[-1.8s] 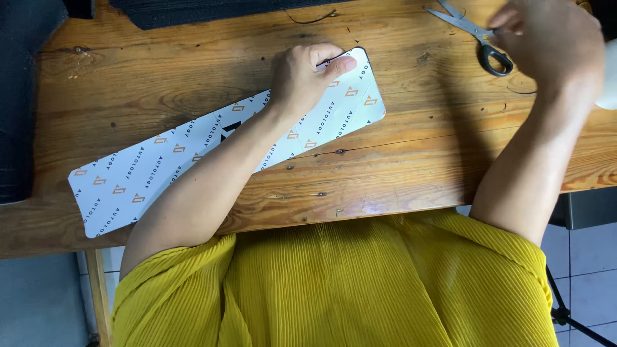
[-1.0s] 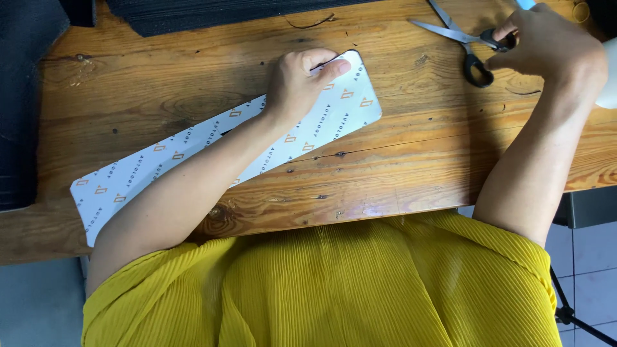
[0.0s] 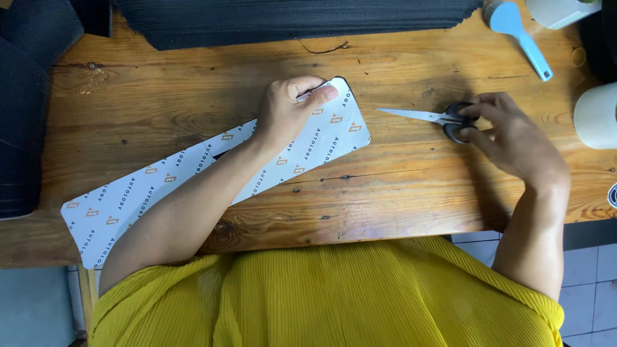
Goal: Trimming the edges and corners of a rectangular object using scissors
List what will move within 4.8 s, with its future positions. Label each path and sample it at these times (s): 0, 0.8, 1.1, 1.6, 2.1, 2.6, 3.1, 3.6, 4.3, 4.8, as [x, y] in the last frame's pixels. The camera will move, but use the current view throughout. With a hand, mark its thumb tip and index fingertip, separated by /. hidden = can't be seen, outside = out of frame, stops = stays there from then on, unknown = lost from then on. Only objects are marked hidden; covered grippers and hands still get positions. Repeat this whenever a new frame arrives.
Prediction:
black-handled scissors: [440, 119] [388, 139] [383, 141] [368, 135] [369, 134] [370, 134] [369, 134] [369, 133] [369, 133] [370, 128]
left hand: [334, 89]/[320, 107] [329, 94]/[328, 95] [327, 93]/[327, 95] stops
right hand: [465, 134]/[462, 112] [376, 160]/[394, 156] [373, 159]/[393, 163] [363, 157]/[385, 159] [363, 163]/[391, 154] [363, 166]/[393, 155] [362, 164]/[393, 158] [361, 164]/[396, 157] [361, 167]/[395, 156] [364, 160]/[394, 150]

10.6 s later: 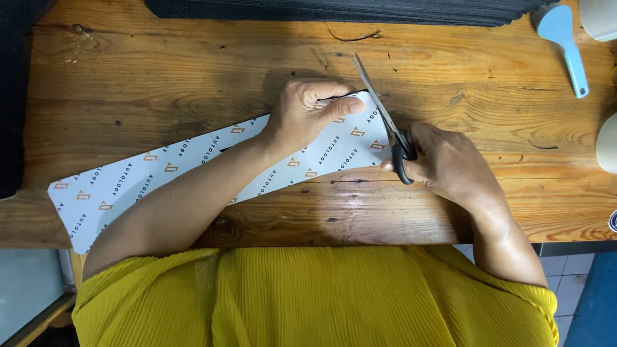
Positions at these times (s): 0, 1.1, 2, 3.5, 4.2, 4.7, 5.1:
black-handled scissors: [392, 129] [422, 118] [414, 109] [400, 112] [401, 113] [403, 113] [417, 99]
left hand: [357, 106]/[356, 105] [363, 103]/[354, 114] [363, 105]/[360, 107] [364, 101]/[353, 114] [365, 107]/[364, 108] [368, 108]/[368, 103] [365, 104]/[335, 116]
right hand: [383, 166]/[410, 158] [416, 155]/[430, 146] [425, 160]/[436, 131] [408, 162]/[433, 137] [411, 162]/[441, 135] [420, 154]/[443, 125] [431, 149]/[448, 118]

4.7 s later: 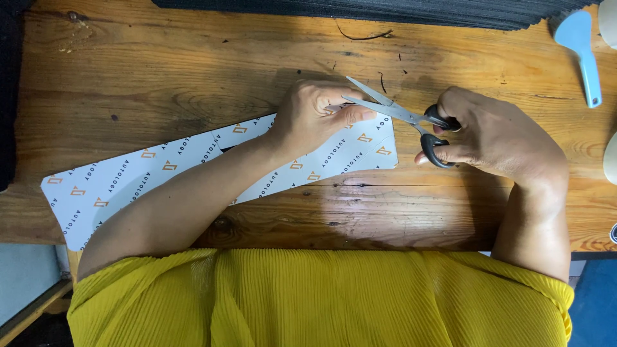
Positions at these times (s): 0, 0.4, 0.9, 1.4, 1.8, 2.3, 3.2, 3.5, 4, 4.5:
black-handled scissors: [410, 118] [425, 104] [414, 115] [426, 105] [428, 73] [416, 65] [429, 108] [424, 112] stops
left hand: [375, 113]/[375, 107] [371, 108]/[340, 120] [372, 114]/[372, 108] [374, 111]/[367, 109] [372, 102]/[364, 106] [377, 102]/[367, 94] [371, 108]/[365, 98] [371, 106]/[331, 114] [370, 109]/[335, 117] [371, 113]/[344, 121]
right hand: [425, 161]/[451, 132] [437, 156]/[457, 126] [436, 158]/[454, 132] [438, 150]/[457, 119] [387, 109]/[419, 84] [381, 95]/[410, 83] [437, 156]/[451, 124] [442, 156]/[451, 124] [446, 148]/[453, 125] [443, 148]/[454, 129]

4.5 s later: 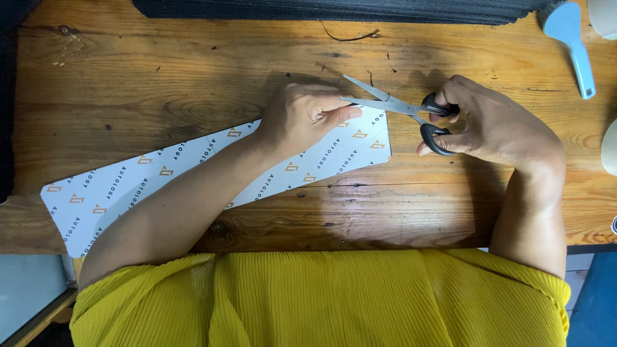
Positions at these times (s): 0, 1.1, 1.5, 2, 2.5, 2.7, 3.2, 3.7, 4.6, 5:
black-handled scissors: [410, 110] [414, 107] [414, 103] [463, 75] [488, 64] [486, 69] stops
left hand: [359, 112]/[333, 122] [359, 109]/[343, 116] [359, 107]/[329, 118] [357, 104]/[323, 117] [357, 100]/[333, 121] [359, 99]/[324, 114] [359, 97]/[326, 113] [358, 97]/[329, 114] [356, 92]/[338, 105] [356, 92]/[334, 106]
right hand: [435, 144]/[445, 125] [426, 147]/[456, 116] [436, 132]/[448, 123] [476, 107]/[494, 81] [503, 97]/[529, 65] [517, 81]/[540, 52] [411, 128]/[386, 144] [381, 138]/[389, 152] [380, 144]/[394, 154] [388, 130]/[393, 154]

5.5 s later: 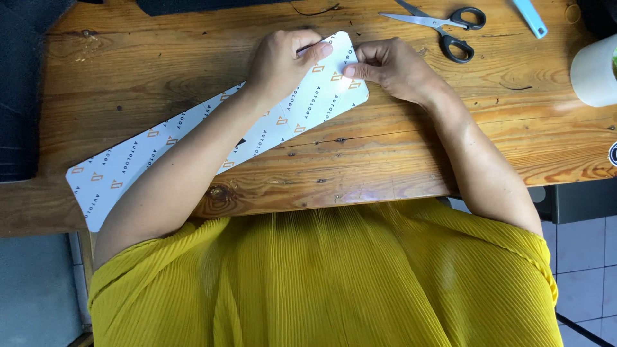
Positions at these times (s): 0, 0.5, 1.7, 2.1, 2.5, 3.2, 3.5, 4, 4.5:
white printed rectangular sheet with black backing: [222, 131] [249, 125] [263, 65] [264, 63] [267, 64] [270, 66] [271, 62] stops
left hand: [330, 46]/[306, 63] [242, 137]/[219, 78] [118, 102]/[81, 99] [114, 103]/[84, 95] [104, 98]/[82, 84] [100, 96]/[72, 74] [107, 88]/[89, 92] [101, 88]/[92, 87] [88, 83]/[94, 94]
right hand: [344, 73]/[342, 77] [368, 47]/[373, 53] [413, 41]/[412, 42] [414, 41]/[420, 42] [421, 44]/[433, 44] [418, 36]/[424, 44] [421, 36]/[423, 38] [421, 36]/[432, 34] [419, 37]/[429, 36]

